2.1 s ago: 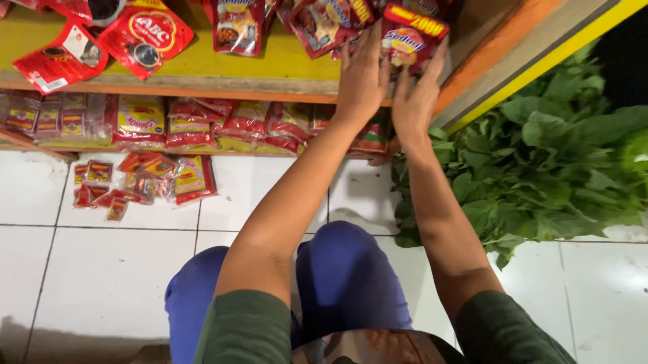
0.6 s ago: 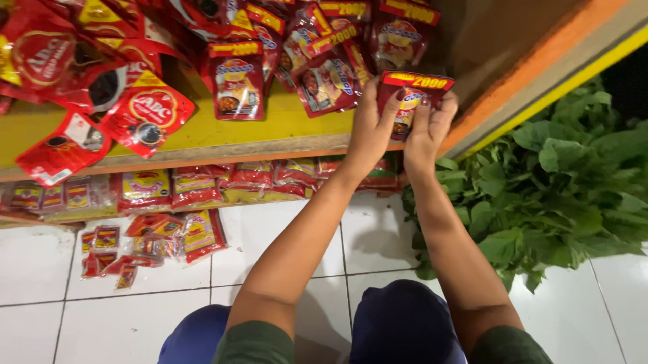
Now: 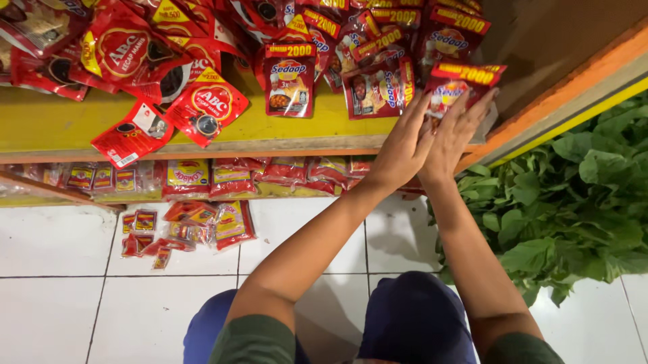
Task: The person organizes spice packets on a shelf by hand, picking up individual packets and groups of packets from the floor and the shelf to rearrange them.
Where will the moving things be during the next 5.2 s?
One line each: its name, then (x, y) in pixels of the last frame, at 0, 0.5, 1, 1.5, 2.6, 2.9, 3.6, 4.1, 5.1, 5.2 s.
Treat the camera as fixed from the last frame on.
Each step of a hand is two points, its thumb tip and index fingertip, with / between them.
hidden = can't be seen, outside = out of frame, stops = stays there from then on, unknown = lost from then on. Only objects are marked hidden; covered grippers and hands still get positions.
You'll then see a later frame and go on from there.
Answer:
dark red Sedaap pouch: (458, 91) (463, 103) (463, 97) (462, 91) (472, 84) stops
dark red Sedaap pouch: (379, 51) (393, 46) (386, 59) (387, 56) (370, 135) (350, 123) (320, 125) (370, 113) (410, 116) (412, 111)
dark red Sedaap pouch: (379, 89) (379, 89) (379, 89) (379, 89) (379, 89) (379, 89) (364, 66) (394, 77) (413, 78) (416, 70)
dark red Sedaap pouch: hidden hidden hidden hidden hidden hidden (394, 35) (394, 35) (401, 47) (406, 48)
left hand: (433, 127)/(428, 89) (400, 88)/(398, 59) (438, 107)/(423, 73) (416, 105)/(417, 71) (361, 103)/(364, 99) (342, 107)/(341, 94) (320, 114)/(317, 113) (355, 93)/(354, 91) (381, 59)/(379, 37) (372, 69)/(371, 51)
right hand: (427, 112)/(469, 90) (428, 130)/(468, 107) (433, 123)/(500, 90) (430, 116)/(501, 86) (390, 118)/(396, 115) (369, 105)/(389, 94) (387, 82)/(407, 57) (397, 75)/(400, 64) (417, 111)/(452, 91) (421, 106)/(463, 85)

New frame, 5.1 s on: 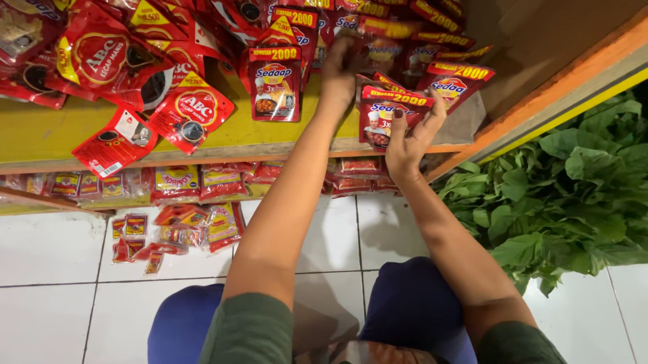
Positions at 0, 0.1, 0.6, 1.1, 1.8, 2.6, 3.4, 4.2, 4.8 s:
dark red Sedaap pouch: (453, 85) (453, 85) (453, 85) (453, 85) (453, 85) (453, 85) (447, 76) (455, 83) (455, 66)
dark red Sedaap pouch: (391, 116) (392, 112) (379, 97) (388, 100) (387, 101) (384, 115) (396, 114) (402, 101) (410, 94)
dark red Sedaap pouch: (390, 83) (392, 76) (387, 64) (387, 63) (379, 68) (365, 87) (376, 85) (375, 74) (380, 74)
dark red Sedaap pouch: (381, 45) (386, 46) (363, 46) (384, 37) stops
left hand: (362, 57)/(359, 34) (354, 67)/(353, 49) (345, 67)/(329, 47) (347, 67)/(333, 43) (363, 80)/(348, 49) (394, 120)/(334, 73) (403, 117)/(345, 76) (390, 118)/(344, 81) (390, 116)/(354, 81)
right hand: (399, 110)/(432, 91) (402, 106)/(443, 84) (381, 89)/(410, 65) (384, 129)/(422, 94) (383, 119)/(403, 84) (424, 148)/(448, 120) (419, 123)/(447, 87) (399, 138)/(436, 108) (389, 122)/(444, 88)

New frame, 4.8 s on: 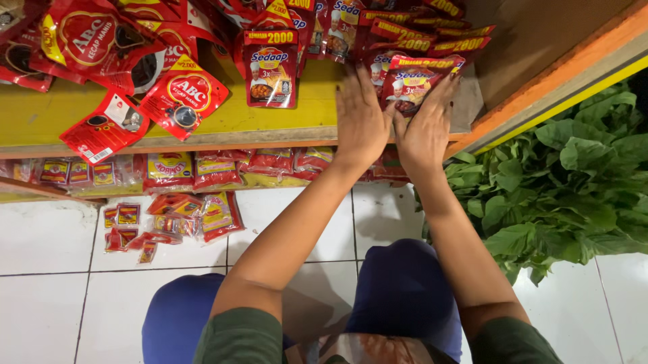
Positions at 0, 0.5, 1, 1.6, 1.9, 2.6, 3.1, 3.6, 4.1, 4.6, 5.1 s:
dark red Sedaap pouch: (385, 63) (397, 63) (397, 70) stops
bunch of dark red Sedaap pouches: (271, 69) (271, 69) (271, 69) (267, 66) (271, 62) (276, 94) (220, 103) (219, 100) (224, 100) (230, 100) (232, 102)
dark red Sedaap pouch: hidden hidden hidden hidden hidden (340, 20) (340, 20) (338, 13) (332, 16) (325, 23) (316, 94)
dark red Sedaap pouch: hidden hidden hidden hidden hidden (291, 20) (295, 16) (264, 34) stops
left hand: (393, 106)/(357, 69) (399, 92)/(361, 58) (346, 89)/(339, 65) (290, 99)/(256, 69) (291, 99)/(257, 69) (264, 84)/(252, 68) (207, 91)/(203, 87) (206, 91)/(205, 86) (210, 89)/(208, 86) stops
right hand: (393, 112)/(449, 77) (391, 126)/(412, 92) (383, 127)/(416, 92) (293, 65)/(324, 32) (286, 45)/(292, 38) (301, 77)/(304, 70) (298, 74)/(303, 28) (314, 61)/(326, 14) (321, 68)/(319, 33) (304, 56)/(317, 25) (310, 104)/(339, 81)

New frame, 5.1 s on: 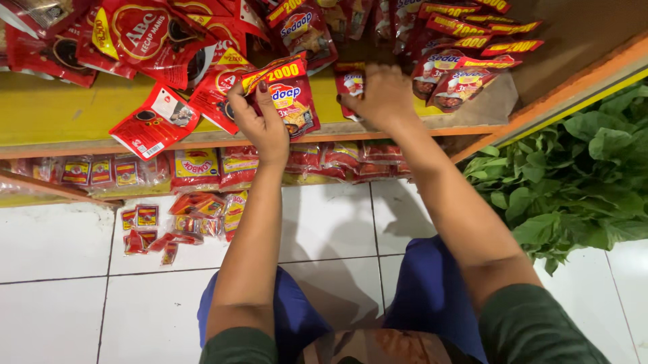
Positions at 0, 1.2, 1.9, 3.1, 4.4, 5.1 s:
bunch of dark red Sedaap pouches: (283, 97) (388, 41) (408, 46) (408, 46) hidden hidden
dark red Sedaap pouch: (353, 89) (449, 125) (383, 100) (407, 68) (404, 75) (404, 75)
dark red Sedaap pouch: (303, 32) (303, 32) (303, 32) (303, 32) (291, 33) (341, 104)
left hand: (260, 85)/(254, 81) (377, 20)/outside (384, 101)/(374, 84) (429, 89)/(353, 42) (312, 135)/(277, 98) (311, 110)/(295, 87)
right hand: (343, 99)/(370, 77) (437, 142)/(461, 117) (373, 144)/(386, 103) (442, 108)/(455, 99) (298, 92)/(312, 51) (343, 109)/(342, 95)

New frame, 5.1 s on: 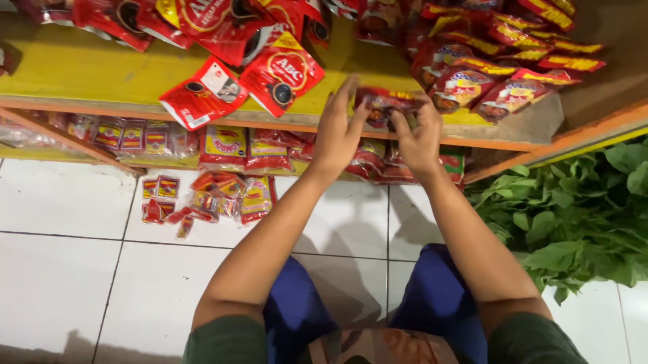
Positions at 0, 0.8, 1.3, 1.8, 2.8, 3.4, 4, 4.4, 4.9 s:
dark red Sedaap pouch: (390, 106) (413, 67) (409, 66) (426, 52) stops
small red ABC soy sauce pouch: (282, 74) (282, 74) (282, 74) (282, 77) (407, 96) (417, 87) (428, 92) stops
red ABC soy sauce pouch: hidden hidden hidden (313, 25) (313, 25) (313, 25) (313, 25) (321, 50) (342, 119)
left hand: (364, 107)/(350, 82) (393, 86)/(379, 59) (398, 93)/(380, 62) (310, 124)/(280, 84) (412, 118)/(388, 78) (392, 148)/(383, 97) (314, 117)/(294, 70) (308, 98)/(293, 59) (312, 88)/(308, 73)
right hand: (395, 111)/(398, 97) (387, 131)/(403, 96) (372, 133)/(389, 97) (330, 132)/(326, 101) (438, 80)/(438, 71) (398, 131)/(396, 105) (314, 87)/(304, 53) (322, 94)/(326, 56) (352, 119)/(353, 104)

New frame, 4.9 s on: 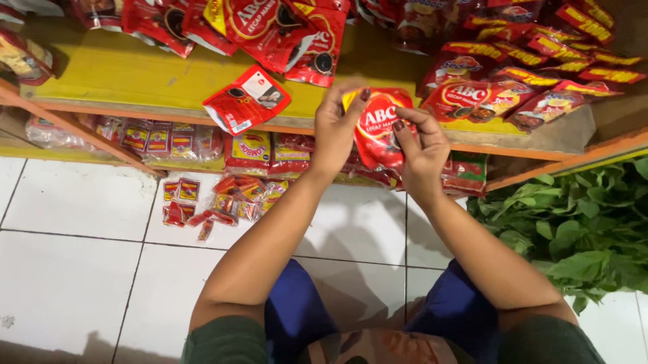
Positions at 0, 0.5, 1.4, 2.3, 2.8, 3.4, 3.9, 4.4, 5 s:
small red ABC soy sauce pouch: (461, 99) (461, 99) (458, 100) (500, 109) (506, 104) (502, 99) stops
red ABC soy sauce pouch: (381, 125) (426, 157) (427, 95) (464, 100) (473, 92) (462, 91) stops
left hand: (365, 97)/(358, 82) (436, 137)/(422, 146) (417, 96)/(412, 83) (471, 127)/(442, 69) (472, 127)/(449, 64) (369, 98)/(348, 60) (332, 97)/(314, 56) (351, 83)/(342, 37) (358, 73)/(354, 31)
right hand: (398, 127)/(400, 113) (473, 132)/(453, 137) (470, 89)/(478, 83) (539, 108)/(540, 99) (536, 106)/(549, 88) (376, 108)/(380, 76) (333, 53)/(344, 20) (365, 71)/(376, 29) (374, 52)/(395, 33)

